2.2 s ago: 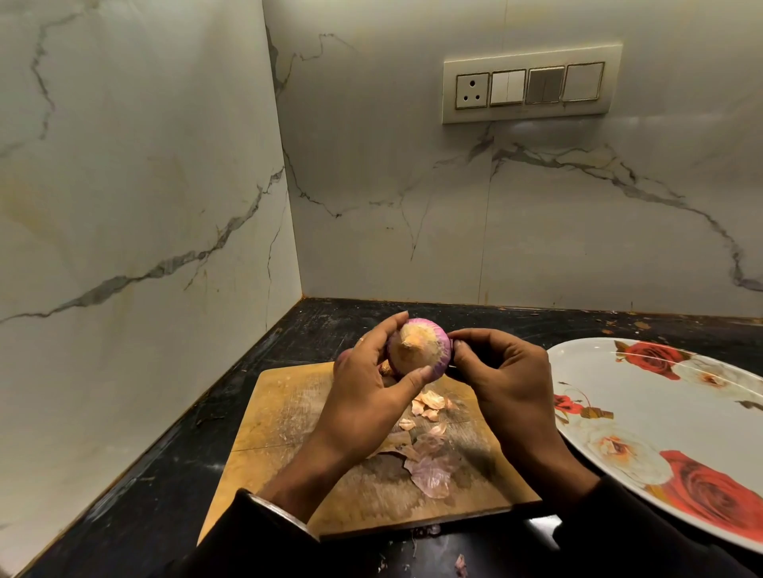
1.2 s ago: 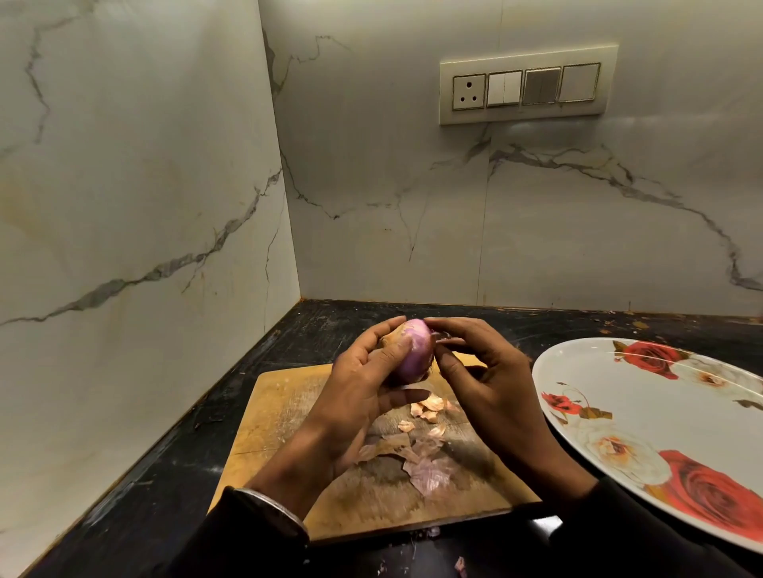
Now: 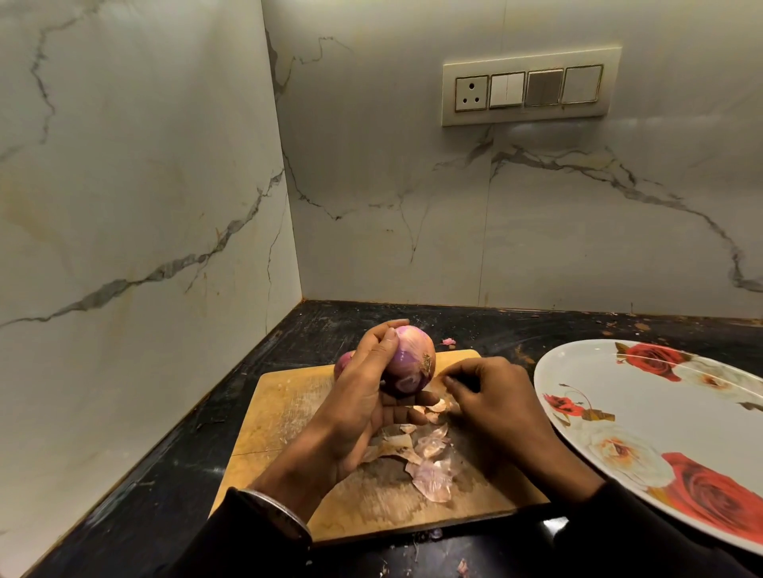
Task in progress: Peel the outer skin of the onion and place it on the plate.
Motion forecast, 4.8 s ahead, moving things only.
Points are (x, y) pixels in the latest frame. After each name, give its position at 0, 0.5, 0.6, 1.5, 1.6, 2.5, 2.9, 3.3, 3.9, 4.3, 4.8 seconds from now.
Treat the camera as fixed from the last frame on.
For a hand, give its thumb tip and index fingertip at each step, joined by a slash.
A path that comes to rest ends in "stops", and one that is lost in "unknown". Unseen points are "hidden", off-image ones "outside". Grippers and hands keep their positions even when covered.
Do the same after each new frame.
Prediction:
left hand: (396, 335)/(418, 330) (397, 331)/(417, 340) (397, 337)/(413, 336) (404, 338)/(418, 339) (400, 336)/(420, 340) (405, 335)/(421, 354) (407, 341)/(429, 363) (401, 341)/(425, 361) (433, 362)/(432, 340) (444, 386)/(424, 339) (443, 388)/(422, 341)
right hand: (445, 380)/(436, 367) (427, 360)/(425, 335) (423, 363)/(425, 338) (445, 351)/(439, 344) (449, 346)/(444, 340) (433, 358)/(426, 343) (449, 350)/(440, 348) (454, 369)/(435, 353) (435, 354)/(431, 334) (442, 354)/(437, 341) (440, 355)/(436, 341)

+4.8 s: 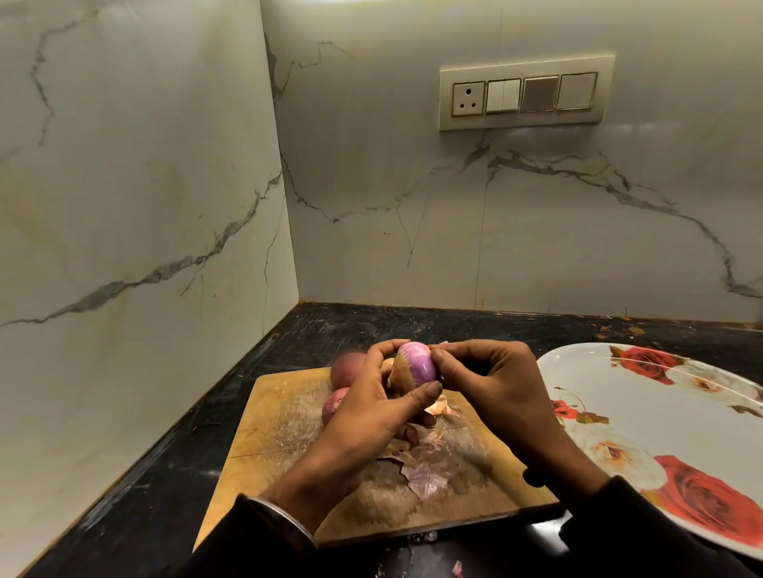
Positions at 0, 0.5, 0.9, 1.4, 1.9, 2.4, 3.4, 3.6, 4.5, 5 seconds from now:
left hand: (439, 391)/(418, 344) (443, 390)/(420, 343) (442, 391)/(421, 343) (436, 376)/(416, 340) (437, 381)/(418, 336) (442, 396)/(420, 337) (435, 400)/(422, 328) (436, 405)/(425, 332) (443, 403)/(424, 328) (439, 401)/(423, 341)
right hand: (436, 358)/(432, 344) (444, 351)/(439, 346) (442, 347)/(450, 342) (438, 355)/(436, 339) (444, 353)/(444, 334) (444, 351)/(446, 331) (432, 351)/(429, 337) (427, 359)/(426, 339) (440, 353)/(434, 341) (436, 364)/(436, 355)

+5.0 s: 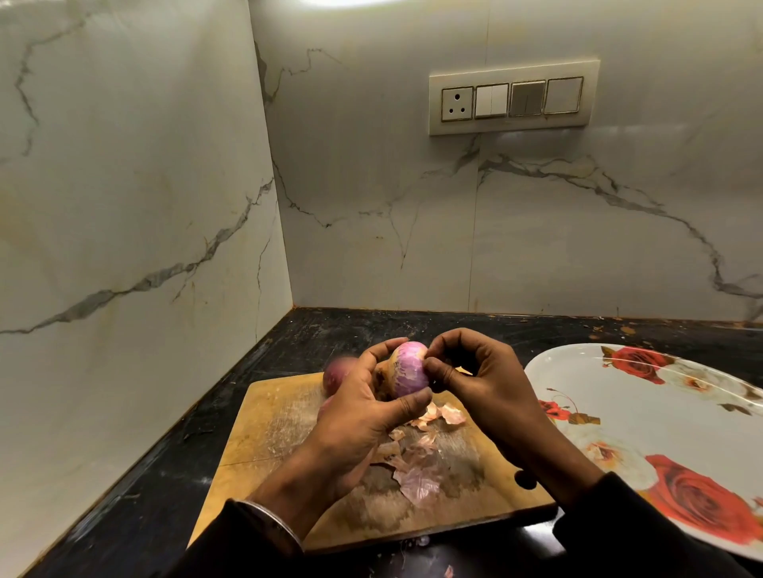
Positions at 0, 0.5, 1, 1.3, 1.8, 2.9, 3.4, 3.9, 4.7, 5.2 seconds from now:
left hand: (430, 405)/(414, 345) (428, 400)/(416, 350) (425, 387)/(418, 351) (408, 365)/(411, 347) (412, 375)/(405, 348) (419, 379)/(410, 349) (405, 368)/(407, 342) (409, 369)/(413, 345) (417, 377)/(412, 339) (400, 362)/(414, 346)
right hand: (427, 367)/(426, 358) (431, 359)/(420, 339) (433, 361)/(426, 341) (427, 363)/(422, 339) (427, 362)/(424, 339) (436, 360)/(437, 358) (433, 353)/(433, 329) (427, 364)/(424, 345) (422, 366)/(416, 338) (427, 368)/(438, 348)

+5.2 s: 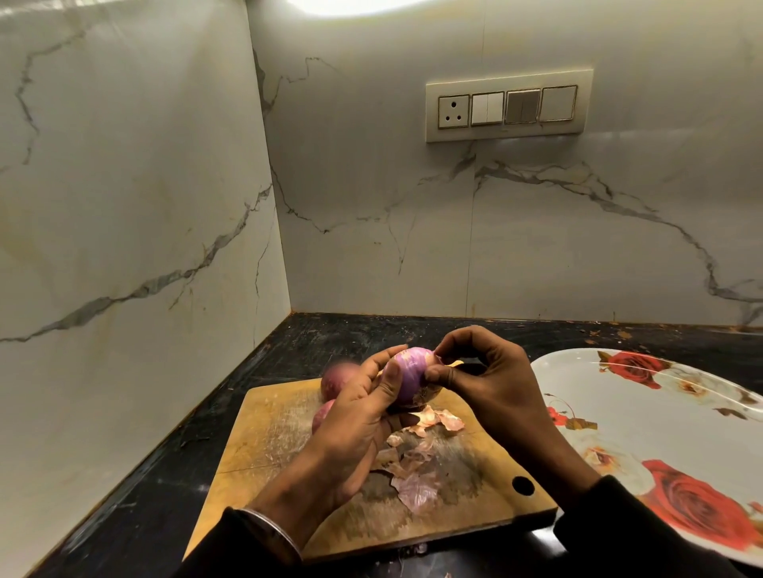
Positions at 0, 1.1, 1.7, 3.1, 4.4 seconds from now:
partly peeled red onion: (414, 377) (399, 372) (395, 368) (399, 369) (404, 378)
left hand: (397, 368)/(411, 352) (379, 352)/(405, 355) (374, 347)/(400, 350) (423, 405)/(396, 343) (429, 415)/(405, 348)
right hand: (424, 374)/(435, 354) (419, 374)/(424, 364) (434, 382)/(423, 380) (425, 369)/(421, 348) (424, 370)/(423, 349)

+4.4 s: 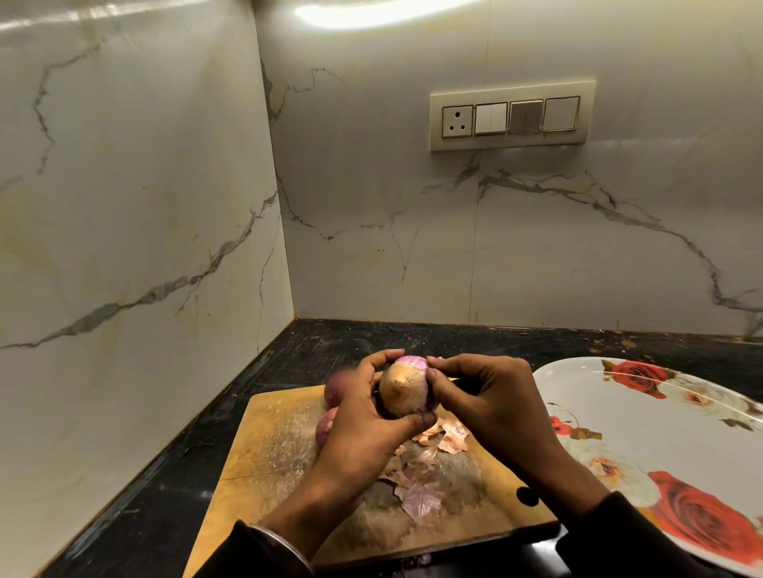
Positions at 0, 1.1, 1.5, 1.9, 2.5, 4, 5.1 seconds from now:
partly peeled red onion: (408, 386) (410, 389) (411, 392) (414, 392) (413, 390) (405, 385) (399, 374)
left hand: (433, 424)/(409, 356) (435, 426)/(409, 357) (438, 431)/(412, 361) (440, 430)/(414, 360) (440, 427)/(412, 358) (432, 417)/(400, 354) (385, 357)/(414, 369)
right hand: (429, 379)/(428, 357) (434, 374)/(429, 361) (432, 378)/(433, 370) (441, 371)/(442, 371) (440, 369)/(434, 368) (433, 373)/(424, 361) (439, 411)/(415, 403)

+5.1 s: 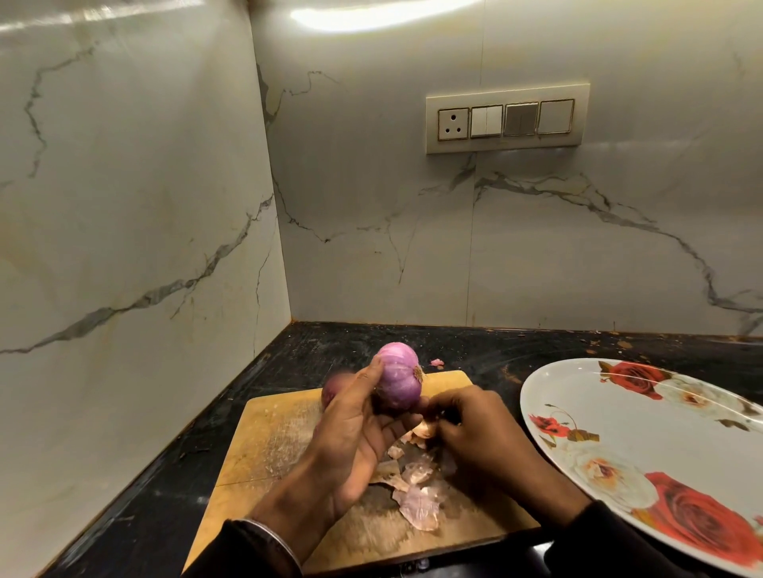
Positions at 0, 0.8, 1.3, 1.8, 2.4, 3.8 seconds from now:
partly peeled red onion: (396, 377) (405, 380) (408, 386) (397, 378) (401, 384) (412, 388)
left hand: (382, 360)/(411, 372) (376, 358)/(417, 378) (387, 365)/(418, 378) (375, 359)/(404, 364) (385, 364)/(402, 362) (440, 423)/(406, 345)
right hand: (436, 414)/(412, 406) (422, 382)/(427, 370) (429, 383)/(428, 388) (442, 391)/(425, 378) (426, 380)/(421, 364) (431, 365)/(416, 350)

